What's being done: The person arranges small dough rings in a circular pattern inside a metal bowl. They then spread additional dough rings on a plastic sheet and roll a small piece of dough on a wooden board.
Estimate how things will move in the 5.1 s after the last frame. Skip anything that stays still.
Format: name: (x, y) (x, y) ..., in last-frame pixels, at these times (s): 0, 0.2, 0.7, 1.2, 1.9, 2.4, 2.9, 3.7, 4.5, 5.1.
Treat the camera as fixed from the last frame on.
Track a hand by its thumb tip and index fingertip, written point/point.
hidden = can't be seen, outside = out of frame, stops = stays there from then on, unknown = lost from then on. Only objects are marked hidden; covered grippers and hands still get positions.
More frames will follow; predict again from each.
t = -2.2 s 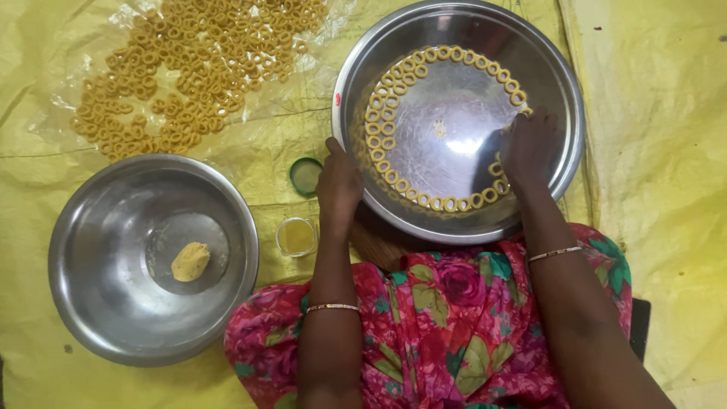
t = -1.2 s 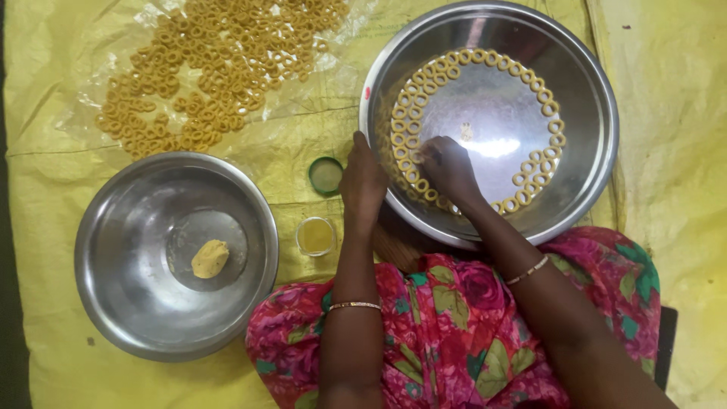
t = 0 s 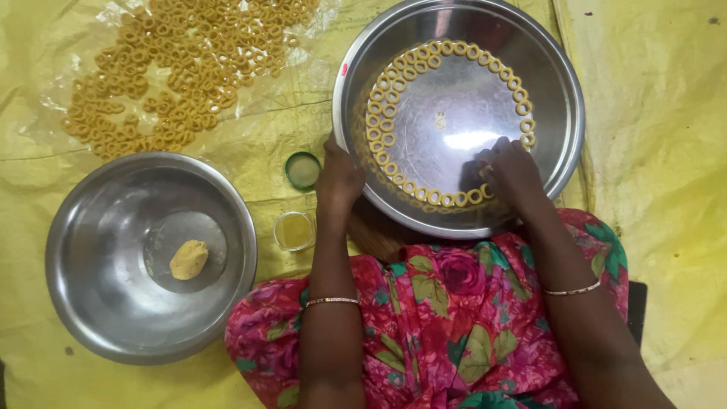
small yellow dough ring: (485, 170) (469, 165) (397, 156) (387, 156) (386, 151) (386, 151) (385, 150) (391, 142) stops
small yellow dough ring: hidden hidden (485, 176) (485, 176) (485, 176) (485, 176) (485, 176) hidden (414, 158) (401, 158)
left hand: (362, 166)/(330, 139) (353, 161)/(334, 135) (340, 155)/(334, 123) (343, 158)/(333, 125) (345, 159)/(331, 126) (342, 158)/(333, 126) (345, 157)/(334, 124) (344, 154)/(335, 122) (361, 164)/(346, 125) (355, 159)/(339, 122)
right hand: (483, 172)/(480, 157) (471, 163)/(472, 157) (414, 147)/(411, 142) (398, 157)/(398, 148) (397, 158)/(400, 148) (393, 160)/(396, 146) (397, 158)/(399, 146) (449, 147)/(447, 141) (416, 154)/(420, 153) (404, 167)/(408, 152)

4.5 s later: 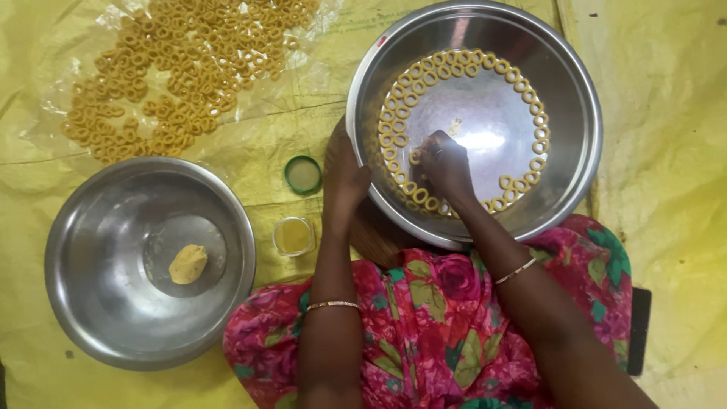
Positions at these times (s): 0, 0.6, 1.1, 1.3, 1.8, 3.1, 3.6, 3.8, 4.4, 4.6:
small yellow dough ring: (416, 157) (403, 157) (400, 154) (398, 154) hidden hidden hidden hidden hidden hidden
small yellow dough ring: (505, 182) (505, 182) (505, 182) (505, 182) (505, 182) (405, 153) (406, 151) (405, 152) (405, 153) hidden
right hand: (418, 153)/(423, 152) (406, 166)/(411, 151) (401, 166)/(409, 148) (400, 164)/(407, 145) (487, 154)/(488, 151) (412, 154)/(418, 153) (412, 151)/(419, 147) (413, 151)/(418, 147) (564, 140)/(577, 127) (561, 178)/(568, 162)

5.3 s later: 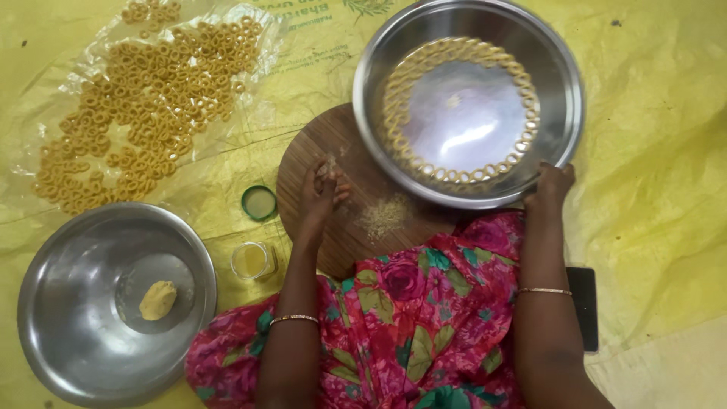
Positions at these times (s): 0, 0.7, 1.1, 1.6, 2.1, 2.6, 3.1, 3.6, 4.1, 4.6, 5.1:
wide shallow steel basin: (467, 102) (554, 102) (451, 138) stops
clear plastic sheet: (148, 109) (148, 109) (148, 109) (148, 109) (148, 109) (163, 116) (244, 108) stops
pile of yellow dough rings: (148, 107) (148, 107) (148, 107) (148, 107) (148, 107) (155, 111) (221, 97) (210, 91) stops
left hand: (333, 173)/(326, 159) (330, 178)/(324, 168) (325, 189)/(318, 170) (324, 212)/(311, 183) (329, 219)/(326, 208) (327, 217)/(324, 207) (323, 213)/(320, 202) (328, 212)/(321, 203) (327, 209)/(314, 193) (328, 206)/(315, 191) (332, 200)/(320, 184)
right hand: (541, 166)/(555, 160) (595, 183)/(595, 185) (622, 184)/(651, 203) (334, 91)/(330, 88) (298, 72)/(303, 72) (312, 78)/(313, 77) (392, 73)/(393, 70) (317, 77)/(329, 48) (259, 86)/(259, 63) (248, 109)/(244, 92) (222, 176)/(205, 157)

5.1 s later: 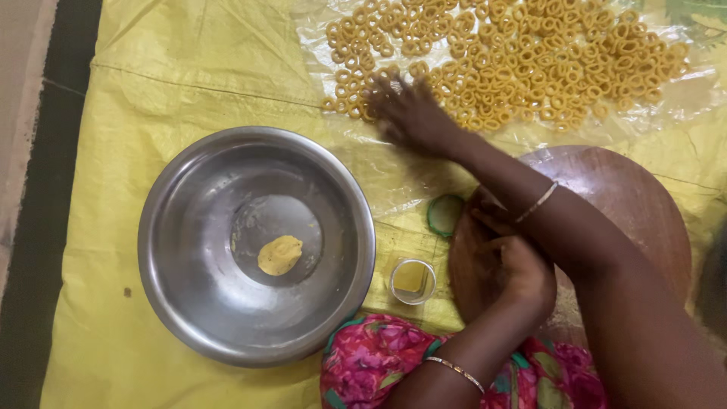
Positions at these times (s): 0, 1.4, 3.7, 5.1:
pile of yellow dough rings: (500, 59) (502, 89) (508, 68) (533, 61)
left hand: (518, 245)/(507, 213) (531, 254)/(527, 219) (504, 235)/(494, 209) (500, 242)/(490, 218)
right hand: (382, 130)/(371, 95) (370, 81)/(367, 50) (457, 28)/(460, 24) (586, 46)/(582, 18)

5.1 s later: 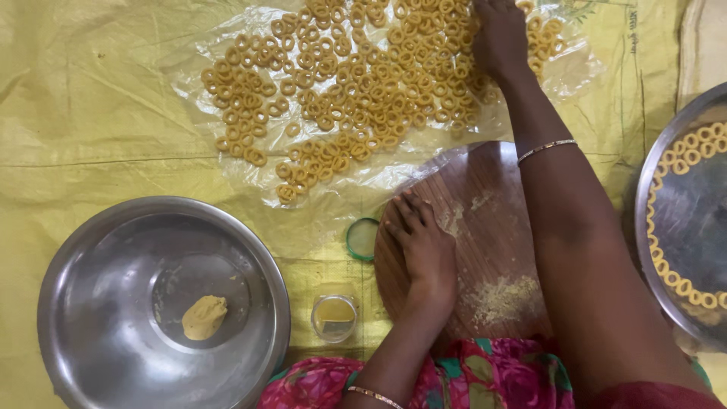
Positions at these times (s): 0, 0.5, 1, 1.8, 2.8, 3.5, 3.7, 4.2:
pile of yellow dough rings: (384, 77) (387, 79) (390, 81) (393, 71) (386, 73) (391, 68) (394, 65) (390, 74)
left hand: (432, 244)/(419, 221) (430, 239)/(418, 216) (432, 246)/(424, 237) (453, 225)/(431, 201) (464, 213)/(443, 186) (474, 220)/(443, 184) (478, 228)/(444, 187) (466, 227)/(434, 198)

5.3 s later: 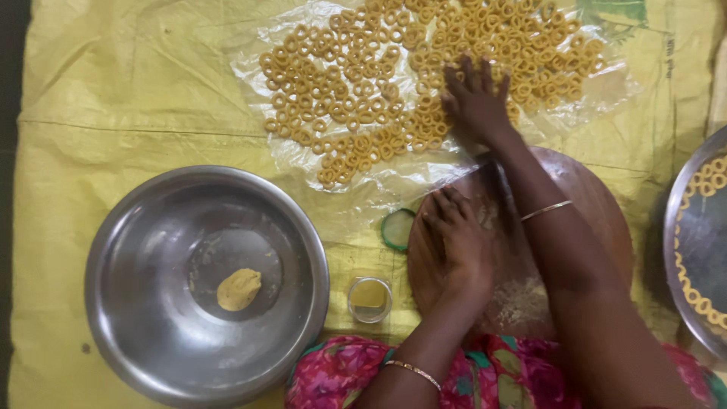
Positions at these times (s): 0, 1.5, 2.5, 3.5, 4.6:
left hand: (483, 229)/(461, 200) (485, 224)/(459, 196) (463, 234)/(452, 220) (461, 234)/(452, 227) (468, 229)/(455, 208)
right hand: (443, 99)/(448, 64) (380, 183)/(331, 171) (468, 21)/(458, 11) outside (375, 72)/(367, 38)

